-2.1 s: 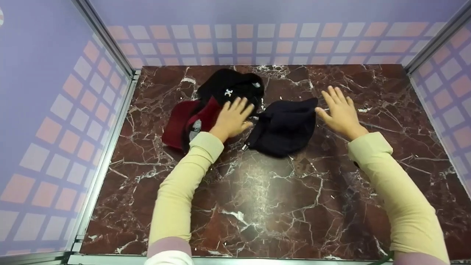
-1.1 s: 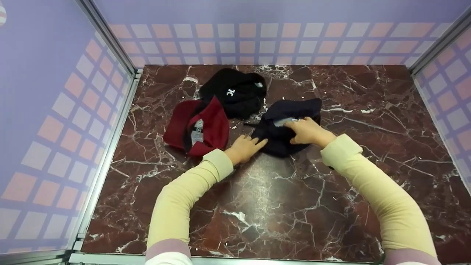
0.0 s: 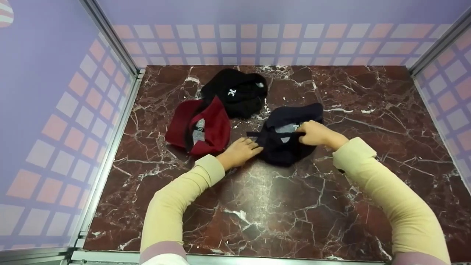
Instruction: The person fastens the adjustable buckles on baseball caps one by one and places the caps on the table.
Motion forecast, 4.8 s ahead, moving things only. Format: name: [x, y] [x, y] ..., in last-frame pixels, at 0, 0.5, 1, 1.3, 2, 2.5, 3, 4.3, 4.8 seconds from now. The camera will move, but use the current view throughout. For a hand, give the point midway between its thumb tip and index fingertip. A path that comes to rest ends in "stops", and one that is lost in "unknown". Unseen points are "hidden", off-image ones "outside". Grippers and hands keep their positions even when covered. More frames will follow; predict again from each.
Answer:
navy baseball cap with white R: [288, 135] [290, 138] [294, 142] [296, 143] [296, 149] [295, 150] [294, 152] stops
left hand: [254, 150] [256, 146] [259, 143] [261, 142] [264, 140] [269, 141] stops
right hand: [297, 136] [309, 134] [314, 142] [308, 146] [306, 150] [300, 169] [300, 165] [290, 137] [286, 138]

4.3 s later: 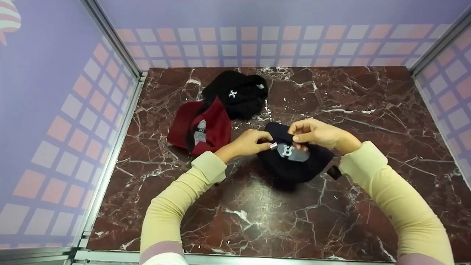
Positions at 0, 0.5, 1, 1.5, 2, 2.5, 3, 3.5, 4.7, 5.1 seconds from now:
right hand: [290, 137] [286, 138] [281, 143] [280, 143] [280, 143] [276, 148] [285, 142] [283, 146] stops

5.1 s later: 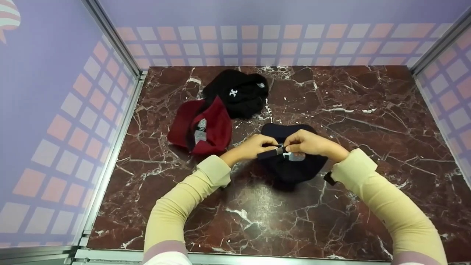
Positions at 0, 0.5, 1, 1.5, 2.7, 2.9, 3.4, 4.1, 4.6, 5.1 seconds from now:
navy baseball cap with white R: [293, 155] [292, 155] [293, 155] [293, 156] [292, 159] [292, 163] [294, 167] [291, 155] [289, 140] [290, 137]
left hand: [275, 147] [278, 147] [279, 149] [278, 151] [268, 154] [267, 154] [271, 151] [263, 127] [256, 110] [256, 118]
right hand: [283, 148] [282, 148] [279, 151] [281, 156] [287, 152] [285, 151] [286, 141] [311, 128] [320, 112] [321, 110]

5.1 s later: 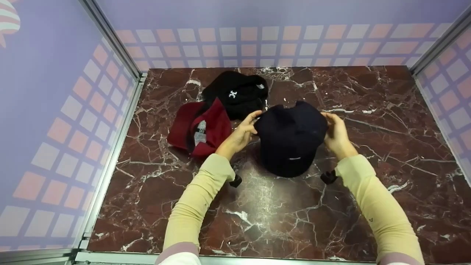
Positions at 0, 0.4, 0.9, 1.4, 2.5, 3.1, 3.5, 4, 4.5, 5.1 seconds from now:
navy baseball cap with white R: [290, 138] [287, 145] [285, 148] [285, 147] [285, 152] [284, 159] [283, 161] [280, 166] [280, 166] [275, 168]
left hand: [256, 120] [256, 126] [256, 132] [253, 131] [253, 131] [254, 135] [254, 138] [251, 142] [263, 136] [257, 134]
right hand: [320, 111] [314, 118] [312, 123] [299, 111] [285, 117] [285, 125] [285, 126] [282, 130] [282, 130] [287, 140]

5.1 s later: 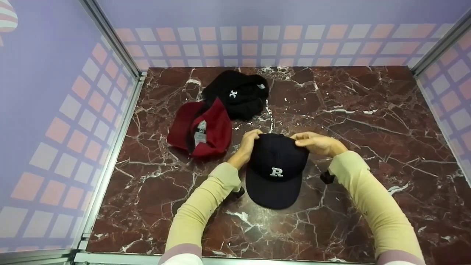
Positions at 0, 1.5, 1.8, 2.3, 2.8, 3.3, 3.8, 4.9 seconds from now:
navy baseball cap with white R: [276, 169] [281, 160] [282, 157] [283, 157] [287, 152] [290, 137] [290, 128] [294, 117]
left hand: [258, 135] [252, 138] [252, 135] [256, 157] [263, 157] [268, 146] [270, 139] [273, 131]
right hand: [288, 141] [303, 144] [309, 140] [311, 159] [308, 154] [309, 143] [305, 141] [304, 135]

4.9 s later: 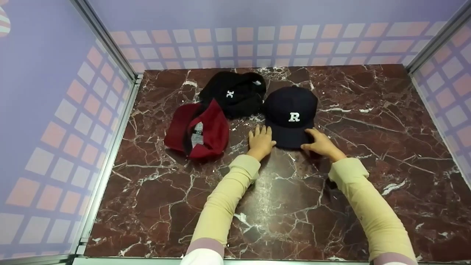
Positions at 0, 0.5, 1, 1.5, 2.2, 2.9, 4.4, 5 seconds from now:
dark red baseball cap: [197, 130] [197, 130] [197, 130] [197, 130] [197, 130] [200, 131] [236, 147] [250, 150]
left hand: [270, 132] [269, 128] [265, 123] [243, 106] [188, 113] [175, 134] [214, 135] [230, 134]

